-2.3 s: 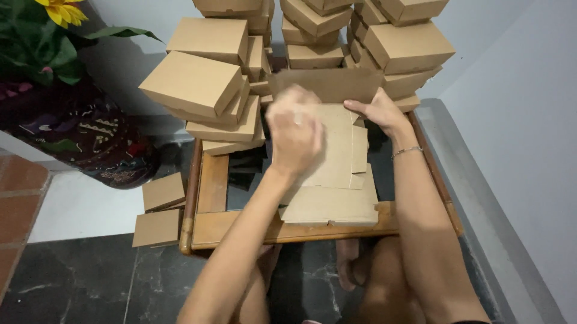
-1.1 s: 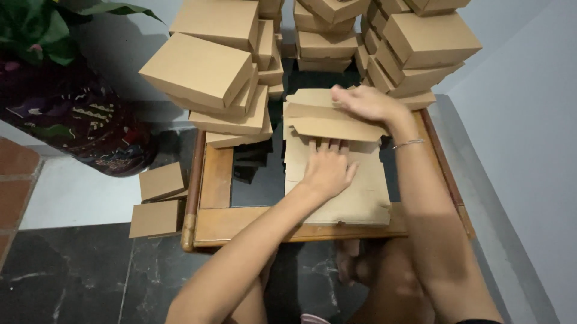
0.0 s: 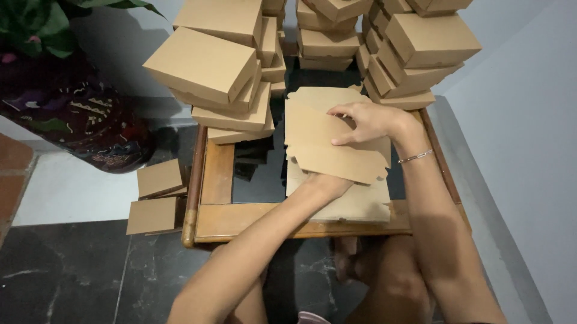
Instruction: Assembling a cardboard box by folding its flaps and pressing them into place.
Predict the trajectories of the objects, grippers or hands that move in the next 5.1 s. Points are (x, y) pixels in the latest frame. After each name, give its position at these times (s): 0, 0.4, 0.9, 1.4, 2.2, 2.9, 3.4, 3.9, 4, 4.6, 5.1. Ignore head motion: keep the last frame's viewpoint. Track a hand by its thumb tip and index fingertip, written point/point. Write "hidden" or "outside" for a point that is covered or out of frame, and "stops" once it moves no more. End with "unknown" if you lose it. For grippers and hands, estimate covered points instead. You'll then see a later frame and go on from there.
flat brown cardboard box blank: (334, 146) (332, 147) (334, 152) (333, 150) (333, 157) (335, 166) (334, 165) (337, 167) stops
left hand: (357, 167)/(361, 154) (353, 172)/(353, 159) (308, 192)/(308, 181) (303, 207)/(301, 195) (372, 194)/(356, 185) (365, 149)/(358, 147) (333, 144)/(323, 123) stops
right hand: (332, 145)/(332, 118) (321, 150)/(328, 119) (320, 145)/(326, 118) (315, 149)/(322, 118) (314, 151)/(317, 125) (325, 170)/(321, 134) (324, 161)/(334, 127) (341, 159)/(355, 128) (341, 159)/(356, 129) (334, 153)/(337, 127) (338, 152)/(336, 129)

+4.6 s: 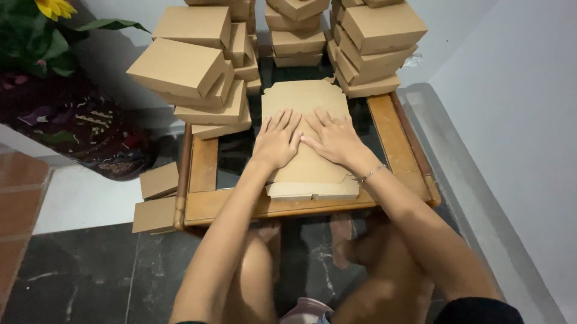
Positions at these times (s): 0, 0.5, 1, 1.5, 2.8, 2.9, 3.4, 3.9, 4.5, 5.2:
left hand: (301, 131)/(298, 115) (303, 130)/(294, 113) (298, 126)/(292, 109) (295, 116)/(297, 114) (287, 111)/(298, 103) (287, 111)/(298, 101) (287, 111)/(298, 105) (287, 113)/(297, 108) (287, 114)/(296, 108) (289, 114)/(289, 118)
right hand: (305, 138)/(308, 115) (308, 136)/(307, 116) (315, 130)/(320, 112) (309, 125)/(309, 115) (298, 123)/(302, 117) (293, 125)/(295, 115) (318, 123)/(326, 116) (310, 125)/(317, 116) (295, 127)/(300, 118) (311, 126)/(314, 115)

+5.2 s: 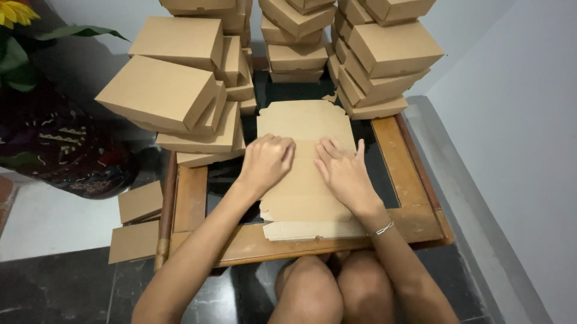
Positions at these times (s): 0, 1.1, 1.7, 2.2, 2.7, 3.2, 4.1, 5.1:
left hand: (289, 144)/(288, 148) (288, 146)/(294, 135) (275, 142)/(288, 112) (283, 141)/(292, 117) (295, 146)/(298, 141) (280, 144)/(293, 124) (292, 144)/(300, 138) (299, 150)/(301, 148)
right hand: (314, 160)/(316, 144) (314, 166)/(321, 144) (302, 163)/(318, 140) (282, 174)/(288, 148) (302, 169)/(318, 143) (296, 165)/(317, 141) (288, 170)/(299, 142) (315, 172)/(331, 145)

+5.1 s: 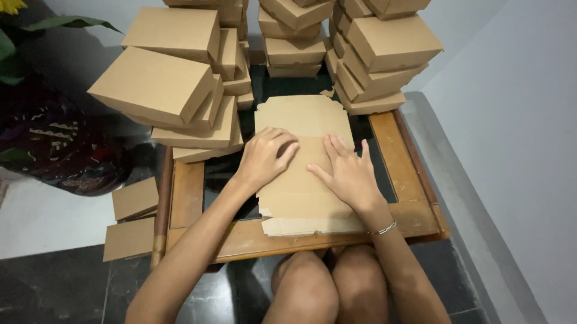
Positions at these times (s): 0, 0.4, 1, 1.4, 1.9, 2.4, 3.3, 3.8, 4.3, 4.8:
flat brown cardboard box blank: (306, 177) (305, 175) (306, 176) (309, 175) (315, 162) (309, 157) (306, 146) (315, 139) (315, 161) (314, 165)
left hand: (294, 145)/(296, 143) (295, 143)/(297, 141) (291, 138)/(298, 135) (291, 139)/(300, 133) (254, 150)/(298, 130) (295, 145)/(284, 130) (263, 125)/(269, 139) (237, 140)/(262, 130) (231, 124)/(262, 137) (260, 123)/(274, 127)
right hand: (310, 167)/(326, 140) (310, 230)/(311, 172) (339, 224)/(330, 172) (364, 209)/(346, 169) (371, 146)/(367, 158) (371, 107)/(363, 116) (371, 161)/(372, 150) (371, 170)/(370, 168) (376, 108)/(378, 100) (301, 95)/(303, 91)

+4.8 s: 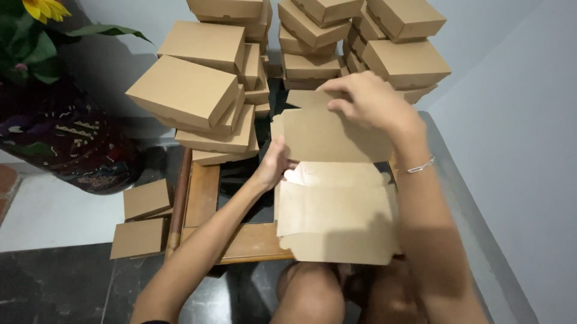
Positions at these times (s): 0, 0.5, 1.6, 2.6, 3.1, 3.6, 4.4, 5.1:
flat brown cardboard box blank: (334, 175) (329, 188) (326, 201) (332, 205) (329, 208) stops
left hand: (283, 131)/(294, 136) (307, 143)/(298, 130) (302, 145)/(307, 134) (316, 144)/(320, 143) (318, 149)/(319, 148) (327, 165)/(318, 147) (322, 165)/(315, 148) (333, 177)/(329, 163)
right hand: (330, 108)/(331, 103) (320, 123)/(314, 114) (326, 142)/(322, 133) (336, 144)/(335, 149) (339, 151)/(332, 152) (339, 159)/(330, 149) (334, 159)/(344, 146) (333, 162)/(330, 145)

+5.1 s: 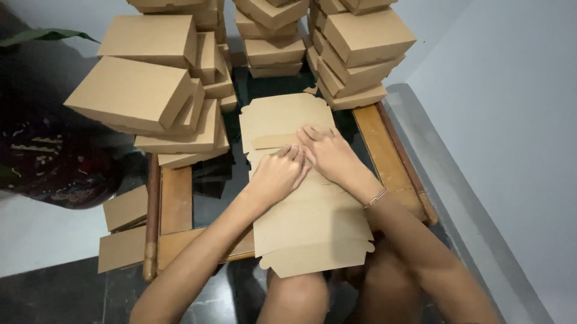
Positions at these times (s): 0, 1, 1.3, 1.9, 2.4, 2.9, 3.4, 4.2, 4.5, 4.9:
left hand: (305, 164)/(301, 150) (305, 167)/(297, 159) (308, 165)/(303, 154) (308, 163)/(305, 152) (307, 166)/(304, 154) (318, 181)/(318, 165) (325, 209)/(322, 171) (324, 204)/(318, 174) (328, 203)/(326, 169) (331, 201)/(332, 164)
right hand: (303, 148)/(299, 132) (292, 144)/(272, 139) (317, 141)/(292, 136) (339, 138)/(312, 133) (348, 140)/(323, 134) (338, 139)/(330, 137) (307, 142)/(287, 140) (291, 147)/(269, 141) (313, 149)/(292, 138) (341, 142)/(317, 134)

